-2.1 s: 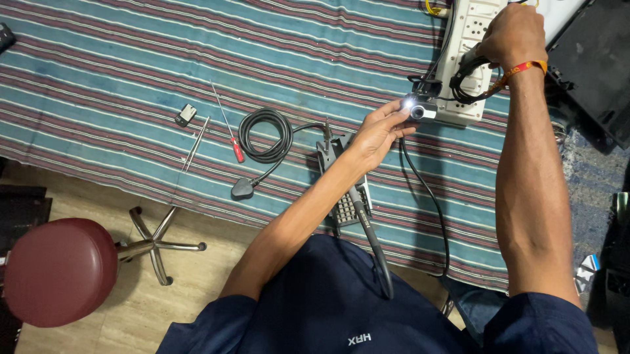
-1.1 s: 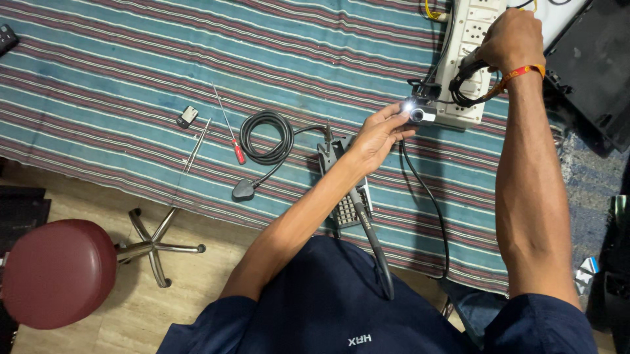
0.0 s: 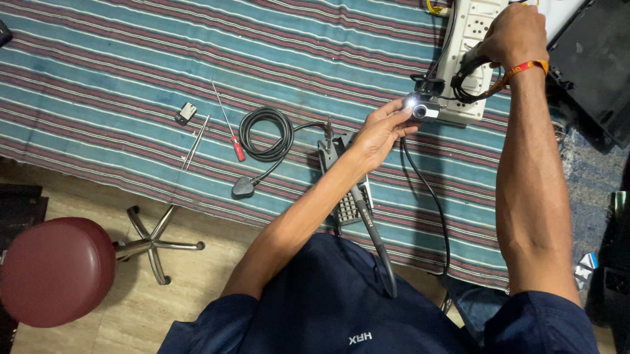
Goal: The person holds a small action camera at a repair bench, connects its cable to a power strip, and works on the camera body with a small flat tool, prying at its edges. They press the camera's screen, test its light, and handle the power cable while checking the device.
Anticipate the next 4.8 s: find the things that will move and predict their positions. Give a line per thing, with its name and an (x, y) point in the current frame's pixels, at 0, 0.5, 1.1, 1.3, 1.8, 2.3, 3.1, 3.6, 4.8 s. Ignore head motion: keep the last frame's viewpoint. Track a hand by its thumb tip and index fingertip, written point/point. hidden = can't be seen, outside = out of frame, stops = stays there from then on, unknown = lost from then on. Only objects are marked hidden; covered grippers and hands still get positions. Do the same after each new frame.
small black clip-on camera: (424, 104) (427, 128) (442, 147) (442, 149) (424, 159) (446, 152) (440, 141) (437, 168) (537, 196)
coiled black USB camera cable: (471, 80) (475, 102) (489, 120) (489, 122) (470, 134) (495, 125) (507, 129) (454, 196) (463, 212)
left hand: (411, 111)/(418, 104) (412, 134)/(419, 126) (425, 152)/(433, 145) (427, 155)/(434, 147) (411, 163)/(417, 156) (431, 157)/(437, 151) (421, 143)/(429, 137) (428, 150)/(435, 153) (510, 198)/(522, 173)
right hand: (480, 42)/(489, 36) (478, 68)/(491, 59) (494, 89)/(505, 82) (495, 92)/(507, 85) (477, 105)/(496, 97) (505, 93)/(524, 82) (532, 92)/(527, 81) (498, 189)/(500, 181) (542, 214)/(532, 182)

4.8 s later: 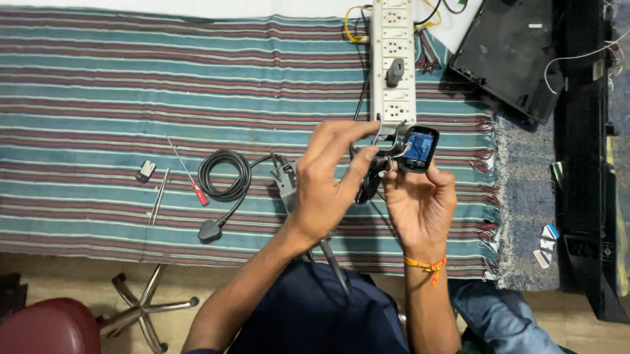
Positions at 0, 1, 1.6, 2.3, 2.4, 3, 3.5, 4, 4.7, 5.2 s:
small black clip-on camera: (411, 148) (360, 154) (364, 166) (355, 158) (352, 148) (362, 107) (355, 85) (342, 78) (327, 65) (349, 92)
coiled black USB camera cable: (370, 183) (338, 196) (337, 201) (342, 190) (344, 182) (360, 158) (368, 132) (369, 126) (405, 82) (404, 64)
left hand: (373, 149)/(375, 124) (350, 175)/(331, 122) (354, 186)/(338, 140) (345, 174)/(323, 137) (344, 165)/(322, 130) (353, 124)/(331, 98) (347, 106)/(325, 84) (340, 97)/(313, 78) (334, 80)/(303, 72) (363, 104)/(338, 84)
right hand: (432, 167)/(419, 141) (386, 167)/(368, 147) (375, 179)/(378, 158) (396, 166)/(378, 152) (388, 161)/(379, 149) (390, 161)/(387, 146) (352, 151)/(350, 142) (342, 153)/(340, 151) (414, 82)/(423, 76) (420, 57)/(418, 48)

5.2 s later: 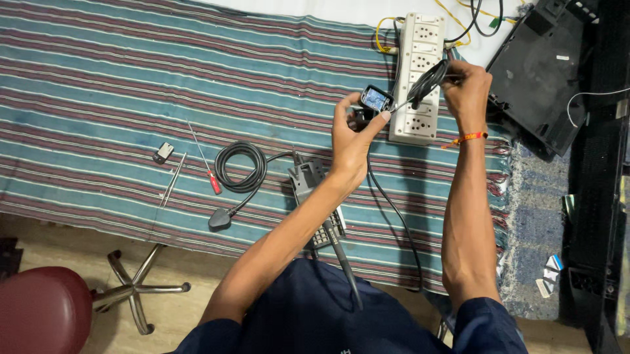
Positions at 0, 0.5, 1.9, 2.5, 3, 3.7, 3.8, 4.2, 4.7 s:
small black clip-on camera: (373, 103) (367, 101) (405, 130) (413, 146) (409, 149) (399, 144) (400, 142) (399, 141) (390, 145)
coiled black USB camera cable: (429, 82) (427, 80) (440, 92) stops
left hand: (386, 116)/(362, 94) (379, 112)/(357, 95) (405, 141)/(404, 118) (414, 160)/(405, 126) (414, 168)/(409, 124) (386, 133)/(391, 131) (383, 130)/(392, 136) (374, 128)/(395, 144) (370, 131)/(391, 142)
right hand: (445, 76)/(444, 67) (439, 77)/(442, 66) (412, 140)/(426, 126) (421, 150)/(433, 137) (423, 152)/(430, 145) (401, 163)/(420, 143) (400, 163)/(422, 140) (405, 153)/(414, 141) (401, 151)/(407, 140)

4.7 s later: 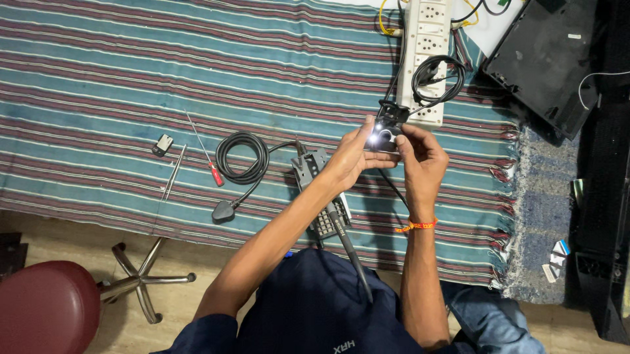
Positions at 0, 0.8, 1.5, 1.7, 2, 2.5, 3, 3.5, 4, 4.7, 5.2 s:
small black clip-on camera: (387, 132) (389, 128) (393, 127) (396, 122) (404, 116) (389, 115) (386, 100) (385, 97) (397, 97) (380, 99) (377, 114)
metal tweezers: (174, 172) (174, 172) (174, 172) (174, 172) (174, 172) (174, 172) (174, 172) (174, 172) (185, 175) (578, 126) (449, 166)
left hand: (367, 118)/(389, 129) (370, 131)/(378, 126) (375, 131)/(381, 123) (380, 128)/(385, 117) (389, 117)/(394, 108) (370, 112)/(381, 113) (386, 113)/(389, 100) (401, 108)/(381, 80) (410, 110)/(384, 77) (394, 118)/(384, 78) (383, 137)/(384, 90)
right hand: (398, 138)/(404, 127) (400, 141)/(406, 127) (399, 144)/(416, 126) (404, 140)/(418, 128) (411, 133)/(424, 127) (399, 132)/(411, 120) (391, 137)/(393, 128) (334, 72)/(325, 69) (183, 154)/(188, 153) (573, 82)/(522, 54) (444, 166)/(451, 151)

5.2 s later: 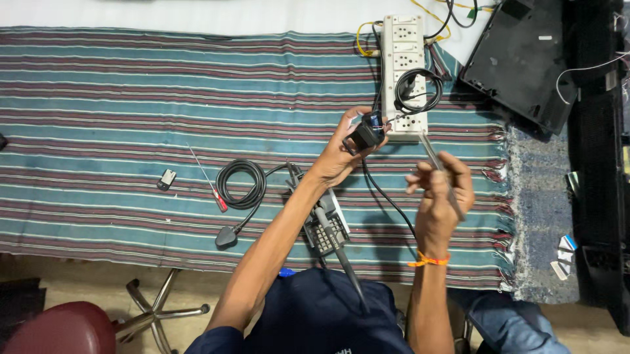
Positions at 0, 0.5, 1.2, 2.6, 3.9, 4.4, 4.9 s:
metal tweezers: (441, 174) (417, 173) (404, 175) (390, 167) (429, 143) stops
left hand: (375, 153)/(371, 109) (356, 145)/(362, 106) (357, 141)/(361, 109) (357, 156)/(361, 114) (362, 141)/(368, 116) stops
right hand: (437, 175)/(442, 160) (410, 167)/(416, 157) (393, 165)/(401, 156) (377, 152)/(383, 144) (401, 138)/(409, 131) stops

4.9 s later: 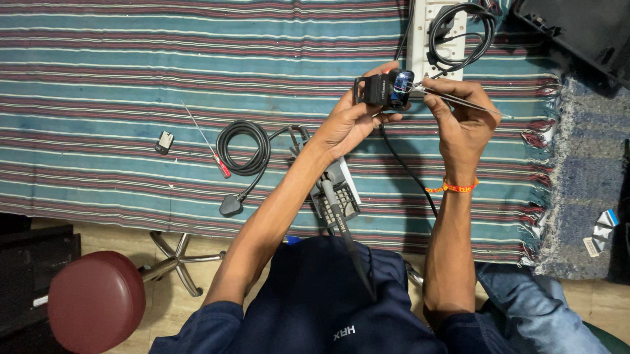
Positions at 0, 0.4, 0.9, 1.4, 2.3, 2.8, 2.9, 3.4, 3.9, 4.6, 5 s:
metal tweezers: (459, 100) (459, 100) (460, 103) (476, 107) (463, 138) (461, 83) (456, 73) (459, 76) (451, 114) (433, 125) (437, 126)
right hand: (426, 94)/(437, 85) (427, 94)/(437, 84) (425, 94)/(435, 87) (443, 94)/(457, 89) (451, 129)/(451, 128) (453, 85)/(432, 102) (442, 73)/(428, 93) (447, 76)/(432, 91) (439, 114)/(427, 119) (422, 127)/(417, 135) (428, 129)/(417, 132)

